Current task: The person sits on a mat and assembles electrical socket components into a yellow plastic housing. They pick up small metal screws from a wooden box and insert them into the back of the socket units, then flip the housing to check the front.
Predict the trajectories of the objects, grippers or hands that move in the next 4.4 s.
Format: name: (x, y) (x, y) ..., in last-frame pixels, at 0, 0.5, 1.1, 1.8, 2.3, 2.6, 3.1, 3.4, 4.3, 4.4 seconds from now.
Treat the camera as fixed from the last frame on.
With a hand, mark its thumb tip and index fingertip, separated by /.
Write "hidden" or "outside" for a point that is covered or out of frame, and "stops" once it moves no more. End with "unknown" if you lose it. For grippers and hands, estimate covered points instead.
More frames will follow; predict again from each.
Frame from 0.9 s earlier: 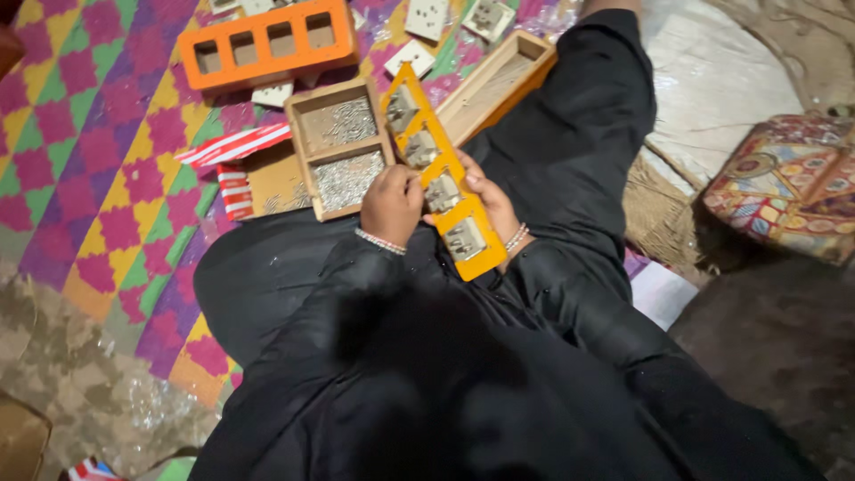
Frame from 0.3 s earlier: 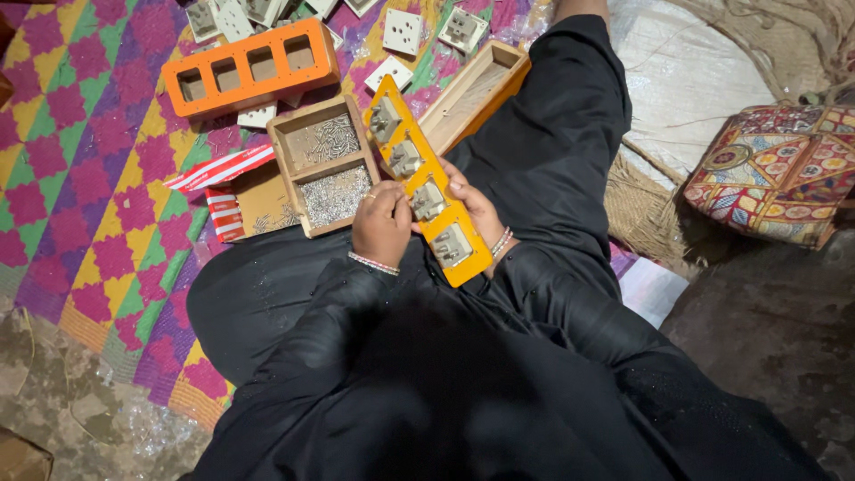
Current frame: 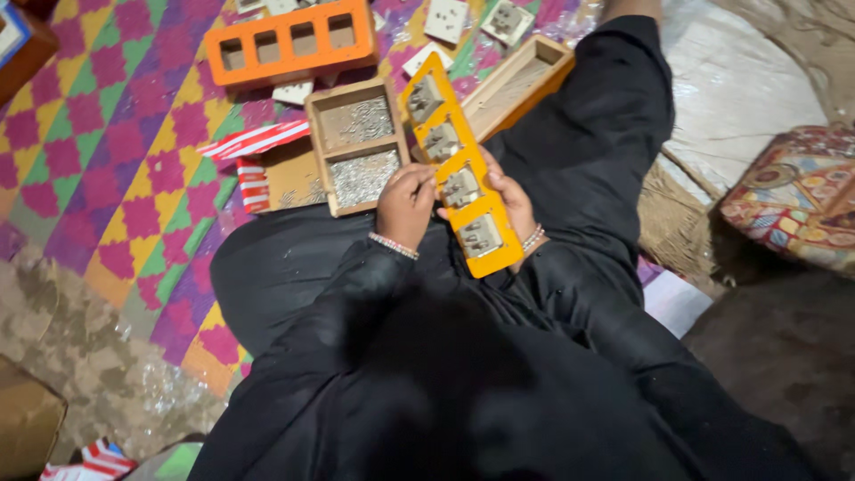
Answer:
yellow plate with white sockets and switches: (456, 168) (455, 169) (456, 170) (453, 173) (452, 172) (452, 172) (451, 172) (452, 168) (423, 187) (423, 187)
left hand: (429, 182)/(430, 175) (432, 176)/(432, 175) (433, 178)/(436, 171) (430, 178)/(424, 167) (432, 178)/(424, 170) (432, 178)/(423, 171) (429, 180)/(423, 172) (419, 177)/(412, 178) (413, 198)/(413, 204) (407, 200)/(411, 204)
right hand: (493, 176)/(467, 144) (493, 178)/(465, 146) (493, 177)/(465, 146) (491, 179)/(465, 147) (488, 180)/(463, 150) (488, 181)/(462, 150) (483, 182)/(459, 151) (457, 205)/(456, 157) (422, 254)/(421, 184) (425, 251)/(429, 179)

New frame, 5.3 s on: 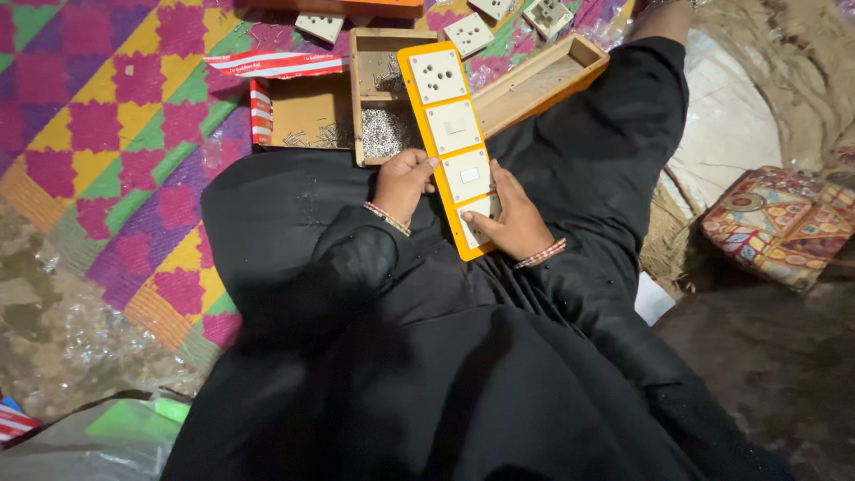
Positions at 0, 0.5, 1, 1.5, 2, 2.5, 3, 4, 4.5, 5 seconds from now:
yellow plate with white sockets and switches: (458, 151) (449, 136) (451, 137) (452, 139) (460, 149) (461, 158) (473, 154) stops
left hand: (435, 161)/(437, 165) (424, 150)/(426, 158) (427, 151)/(430, 158) (429, 150)/(432, 158) (443, 161)/(443, 167) (448, 166)/(445, 173) (383, 148)/(372, 143) (459, 156)/(457, 154) stops
right hand: (469, 214)/(497, 161) (458, 222)/(499, 156) (456, 227)/(488, 157) (454, 227)/(488, 160) (445, 224)/(460, 160) (456, 222)/(460, 166) (475, 208)/(477, 158) (491, 194)/(475, 150) stops

